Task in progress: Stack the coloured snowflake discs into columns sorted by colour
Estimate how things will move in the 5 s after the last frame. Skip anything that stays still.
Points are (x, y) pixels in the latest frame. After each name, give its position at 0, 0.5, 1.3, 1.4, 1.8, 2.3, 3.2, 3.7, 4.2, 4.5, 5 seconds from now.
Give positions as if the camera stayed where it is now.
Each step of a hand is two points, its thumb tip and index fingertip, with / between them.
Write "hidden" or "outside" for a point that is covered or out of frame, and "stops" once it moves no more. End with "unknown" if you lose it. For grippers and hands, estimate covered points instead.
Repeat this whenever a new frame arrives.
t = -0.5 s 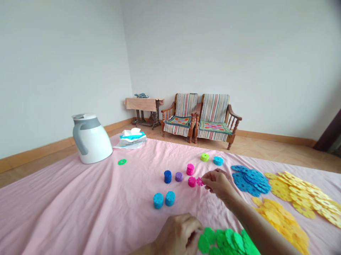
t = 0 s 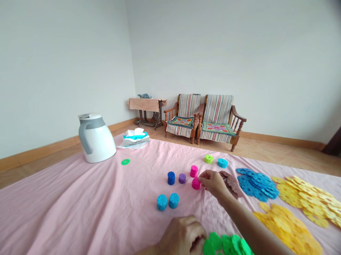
pile of small green snowflake discs: (226, 246) (226, 246) (226, 246) (226, 246) (226, 246) outside outside outside outside outside (240, 254)
left hand: (199, 243)/(208, 244) (200, 244)/(207, 246) (198, 242)/(208, 244) (199, 244)/(208, 243) outside/(215, 247) outside/(220, 251) outside outside outside/(261, 249) (233, 242)/(241, 242) (217, 240)/(229, 238)
right hand: (197, 176)/(200, 181) (203, 182)/(202, 178) (228, 208)/(224, 201) (236, 220)/(232, 212) (254, 226)/(249, 220) (245, 232)/(236, 227) (270, 218)/(261, 212) (254, 230)/(245, 213) (260, 223)/(251, 212) (252, 224)/(244, 214) (223, 194)/(215, 188)

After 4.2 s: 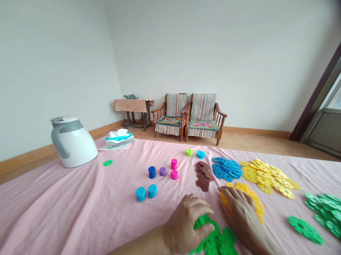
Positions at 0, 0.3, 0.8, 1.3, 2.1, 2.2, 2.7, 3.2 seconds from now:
pile of small green snowflake discs: (214, 239) (208, 234) (188, 217) stops
left hand: (215, 230)/(217, 217) (198, 216)/(204, 216) (187, 218)/(196, 214) (176, 194)/(169, 172) (177, 195)/(171, 170) stops
right hand: (223, 199)/(218, 192) (217, 201)/(212, 195) (195, 181)/(190, 177) (186, 181)/(182, 171) (186, 183)/(182, 171) (185, 183)/(181, 172) stops

